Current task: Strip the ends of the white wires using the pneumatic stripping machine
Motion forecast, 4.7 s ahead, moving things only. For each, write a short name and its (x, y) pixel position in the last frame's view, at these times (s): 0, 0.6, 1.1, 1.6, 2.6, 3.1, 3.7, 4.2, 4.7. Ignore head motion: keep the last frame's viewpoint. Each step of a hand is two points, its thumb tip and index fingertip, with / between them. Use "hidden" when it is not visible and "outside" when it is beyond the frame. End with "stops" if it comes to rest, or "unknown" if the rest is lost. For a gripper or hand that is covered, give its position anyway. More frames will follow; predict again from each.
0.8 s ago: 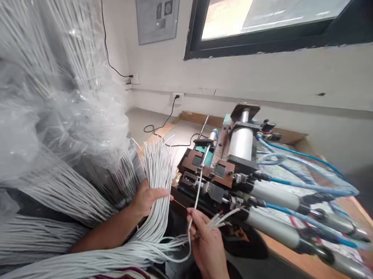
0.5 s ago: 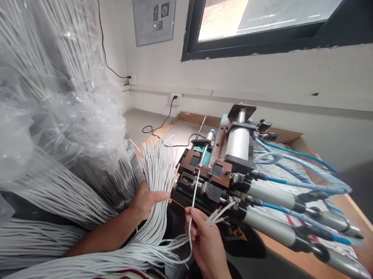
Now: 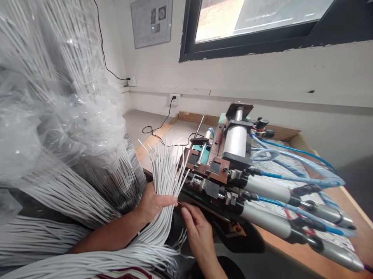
bundle of white wires: (165, 195) (166, 186) (171, 188) (166, 193) (166, 196) (165, 193) (167, 182) (170, 192) (168, 189)
bunch of stripped white wires: hidden hidden hidden (207, 213) (207, 217) (198, 211) (209, 205) (207, 211) (209, 208)
left hand: (178, 201)/(177, 194) (179, 189)/(177, 181) (183, 196)/(182, 185) (181, 201)/(178, 188) (179, 203)/(177, 198) (178, 199)/(175, 192) (178, 186)/(176, 180) (183, 200)/(180, 193) (181, 196)/(179, 188)
right hand: (182, 212)/(179, 208) (193, 189)/(191, 190) (190, 184)/(183, 188) (188, 200)/(187, 204) (188, 203)/(185, 205) (176, 204)/(172, 205) (190, 191)/(188, 194) (187, 194)/(184, 193) (189, 193)/(187, 192)

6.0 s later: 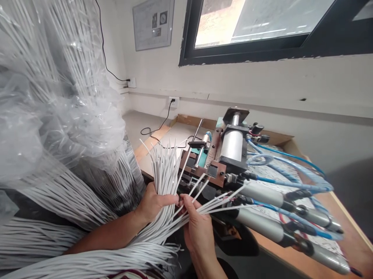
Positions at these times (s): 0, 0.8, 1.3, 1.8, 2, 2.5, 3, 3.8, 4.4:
bundle of white wires: (166, 192) (169, 199) (164, 199) (163, 199) (163, 199) (164, 199) (166, 191) stops
bunch of stripped white wires: (204, 210) (199, 206) (203, 222) (205, 226) (206, 224) (198, 212) (206, 209) (207, 213) (203, 214)
left hand: (179, 199)/(177, 194) (182, 209)/(184, 201) (175, 205)/(175, 199) unknown
right hand: (185, 195)/(181, 196) (182, 194)/(179, 194) (182, 210)/(178, 214) (183, 209)/(181, 208) (185, 209)/(182, 209) (180, 202)/(177, 200) (188, 195)/(189, 197) (188, 198)/(186, 205) (179, 205)/(178, 203)

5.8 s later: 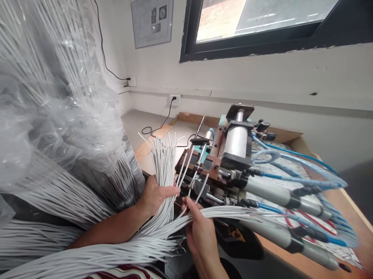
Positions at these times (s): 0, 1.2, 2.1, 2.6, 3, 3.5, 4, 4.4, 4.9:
bundle of white wires: (166, 185) (167, 196) (170, 195) (169, 194) (165, 197) (167, 199) (166, 193) (166, 192) (166, 185)
bunch of stripped white wires: (209, 212) (208, 217) (210, 213) (205, 205) (210, 224) (203, 212) (210, 212) (206, 216) (211, 210)
left hand: (180, 189)/(175, 184) (182, 208)/(180, 199) (185, 205)/(184, 197) (183, 203)/(181, 194) (179, 203)/(177, 196) (181, 210)/(180, 201) (180, 201)/(177, 196) (180, 202)/(177, 193) (180, 190)/(177, 186)
right hand: (186, 196)/(185, 201) (187, 202)/(185, 205) (188, 198)/(187, 202) (185, 193)/(183, 194) (188, 209)/(186, 214) (183, 203)/(181, 206) (189, 195)/(190, 197) (181, 207)/(181, 204) (190, 195)/(192, 197)

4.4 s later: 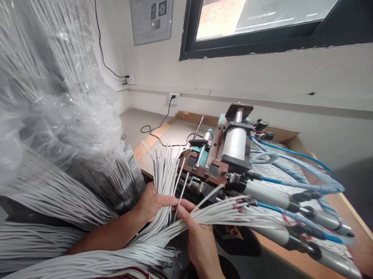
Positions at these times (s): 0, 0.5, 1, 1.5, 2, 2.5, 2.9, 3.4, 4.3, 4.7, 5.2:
bundle of white wires: (165, 192) (165, 185) (168, 194) (165, 192) (165, 193) (165, 193) (165, 192) (164, 187) (166, 183) (165, 184) (169, 191)
bunch of stripped white wires: (205, 216) (211, 210) (206, 210) (208, 210) (209, 214) (208, 209) (208, 213) (207, 207) (210, 207) (211, 213) (211, 223)
left hand: (180, 202)/(176, 193) (179, 190)/(176, 186) (182, 203)/(180, 196) (180, 199)/(177, 194) (182, 199)/(178, 195) (181, 200)/(176, 196) (181, 203)/(175, 197) (181, 196)/(175, 193) (180, 189)/(176, 182) (180, 189)/(176, 183) (185, 197)/(181, 191)
right hand: (181, 207)/(180, 204) (189, 195)/(192, 197) (185, 197)/(184, 202) (186, 197)/(187, 198) (187, 200)/(188, 206) (186, 196)/(185, 199) (187, 199)/(187, 204) (187, 194)/(187, 193) (188, 189)/(190, 192) (188, 193)/(190, 195) (186, 213)/(186, 221)

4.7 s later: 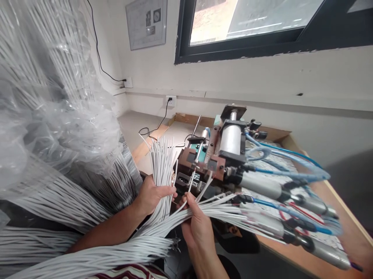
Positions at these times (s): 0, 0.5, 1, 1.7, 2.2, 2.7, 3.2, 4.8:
bundle of white wires: (163, 184) (168, 192) (163, 198) (161, 178) (163, 178) (163, 188) (160, 198) (168, 214)
bunch of stripped white wires: (208, 212) (208, 221) hidden hidden hidden hidden hidden hidden
single white wire: hidden (183, 211) (177, 224) (190, 192) (188, 192) (181, 208) (174, 215) (177, 244)
left hand: (178, 189)/(174, 183) (183, 197)/(179, 191) (181, 207)/(176, 199) (177, 179)/(173, 179) (180, 180)/(175, 179) (179, 191)/(175, 187) (176, 204)/(172, 200) (185, 232)/(184, 223)
right hand: (186, 193)/(188, 195) (184, 212)/(185, 220) (201, 251)/(200, 236) (190, 192)/(184, 192) (189, 191)/(185, 192) (179, 212)/(176, 219) (179, 221)/(176, 220) unknown

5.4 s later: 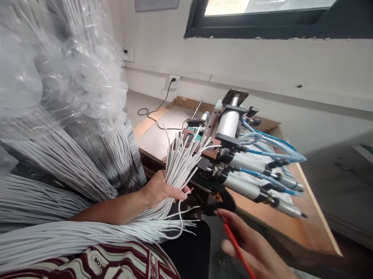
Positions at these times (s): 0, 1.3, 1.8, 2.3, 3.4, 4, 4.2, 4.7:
bundle of white wires: (175, 182) (164, 167) (160, 153) (165, 145) (165, 157) (165, 168) (166, 169) (161, 165)
single white wire: (180, 206) (178, 181) (187, 169) (189, 162) hidden hidden hidden hidden
red-handled cutters: (230, 234) hidden hidden (260, 181) stops
left hand: (188, 199)/(189, 193) (181, 174)/(176, 169) (174, 154)/(171, 153) (181, 147)/(177, 146) (179, 160)/(175, 155) (176, 177)/(174, 173) (177, 176)/(176, 170) (172, 171)/(171, 166)
right hand: (224, 239)/(220, 216) (228, 200)/(225, 195) (186, 172)/(181, 172) (190, 161)/(185, 164) (176, 180)/(175, 180) (171, 182)/(169, 200) (179, 171)/(175, 181) (180, 176)/(176, 177)

